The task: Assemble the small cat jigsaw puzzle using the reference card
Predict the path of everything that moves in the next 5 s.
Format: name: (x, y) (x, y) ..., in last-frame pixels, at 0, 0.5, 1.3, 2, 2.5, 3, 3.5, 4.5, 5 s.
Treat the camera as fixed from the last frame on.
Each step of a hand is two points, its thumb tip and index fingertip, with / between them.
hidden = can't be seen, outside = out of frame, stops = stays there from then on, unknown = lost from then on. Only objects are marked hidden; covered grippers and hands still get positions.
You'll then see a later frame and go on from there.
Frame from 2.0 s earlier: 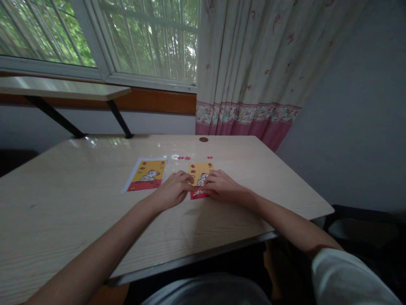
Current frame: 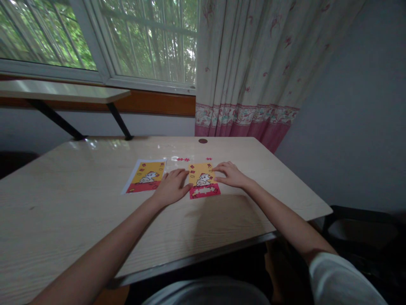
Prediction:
red puzzle piece: (209, 158) (209, 158) (209, 158) (214, 158) (209, 179) (209, 177) (212, 186) (212, 187) (212, 189)
left hand: (191, 184)/(189, 174) (191, 184)/(190, 175) (191, 185)/(191, 175) (191, 183)/(190, 174) (208, 184)/(207, 178) (205, 180)/(206, 177) (203, 189)/(207, 186) (203, 194)/(209, 193) (198, 190)/(204, 185)
right hand: (214, 180)/(212, 171) (214, 178)/(212, 169) (211, 158)/(206, 157) (213, 160)/(211, 160) (211, 179)/(213, 178) (214, 177)/(213, 176) (215, 187)/(215, 186) (213, 188)/(213, 186) (213, 182)/(212, 181)

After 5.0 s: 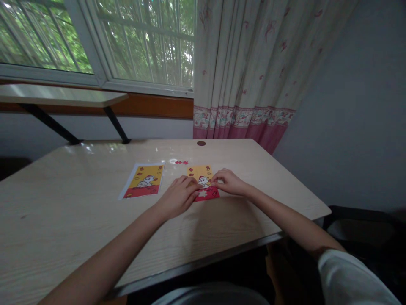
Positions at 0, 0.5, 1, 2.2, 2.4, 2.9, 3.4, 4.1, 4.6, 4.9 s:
red puzzle piece: (178, 162) (178, 162) (178, 164) (201, 181) (201, 177) (202, 178) (200, 178) (199, 190) (198, 194) (197, 195)
left hand: (197, 193)/(203, 188) (190, 189)/(191, 182) (192, 191)/(191, 182) (196, 182)/(197, 184) (196, 180)/(197, 181) (198, 180)/(198, 182) (194, 179)/(196, 181) (189, 190)/(190, 180) (191, 190)/(189, 180) (193, 191)/(189, 180)
right hand: (212, 184)/(211, 184) (188, 161)/(185, 160) (178, 165)/(179, 163) (201, 183)/(200, 181) (202, 178)/(199, 174) (201, 179)/(204, 175) (205, 177)/(204, 177) (203, 189)/(203, 188) (202, 193)/(202, 193) (203, 193)/(203, 193)

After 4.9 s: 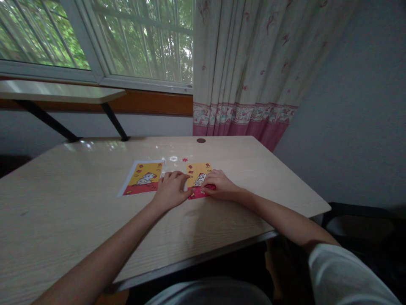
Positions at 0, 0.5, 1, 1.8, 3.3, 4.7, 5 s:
red puzzle piece: (185, 159) (185, 159) (185, 160) (199, 166) (202, 175) (203, 190) (203, 191)
left hand: (193, 189)/(189, 177) (192, 189)/(189, 178) (189, 184)/(188, 178) (189, 181)/(189, 178) (199, 178)/(200, 179) (192, 193)/(200, 195) (192, 193)/(199, 195)
right hand: (203, 190)/(202, 190) (202, 192)/(201, 192) (186, 161)/(187, 158) (198, 165)/(196, 166) (206, 177)/(204, 173) (206, 194)/(205, 189) (206, 192)/(206, 190)

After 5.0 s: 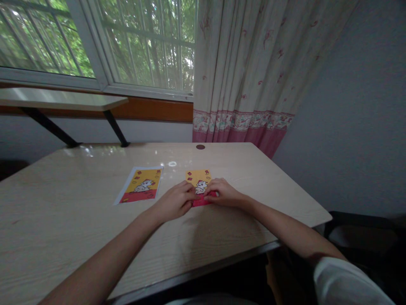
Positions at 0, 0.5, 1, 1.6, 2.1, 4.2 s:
yellow and red cat jigsaw puzzle: (200, 186) (200, 186) (200, 186) (200, 187) (201, 186) (250, 180)
left hand: (190, 201)/(198, 203) (192, 201)/(198, 204) (192, 202)/(197, 206) (189, 193)/(192, 185) (189, 195)/(190, 185) (115, 200)/(124, 193)
right hand: (205, 199)/(205, 198) (205, 199)/(204, 198) (207, 201)/(209, 203) (212, 189)/(207, 182) (211, 191)/(208, 179) (247, 183)/(242, 175)

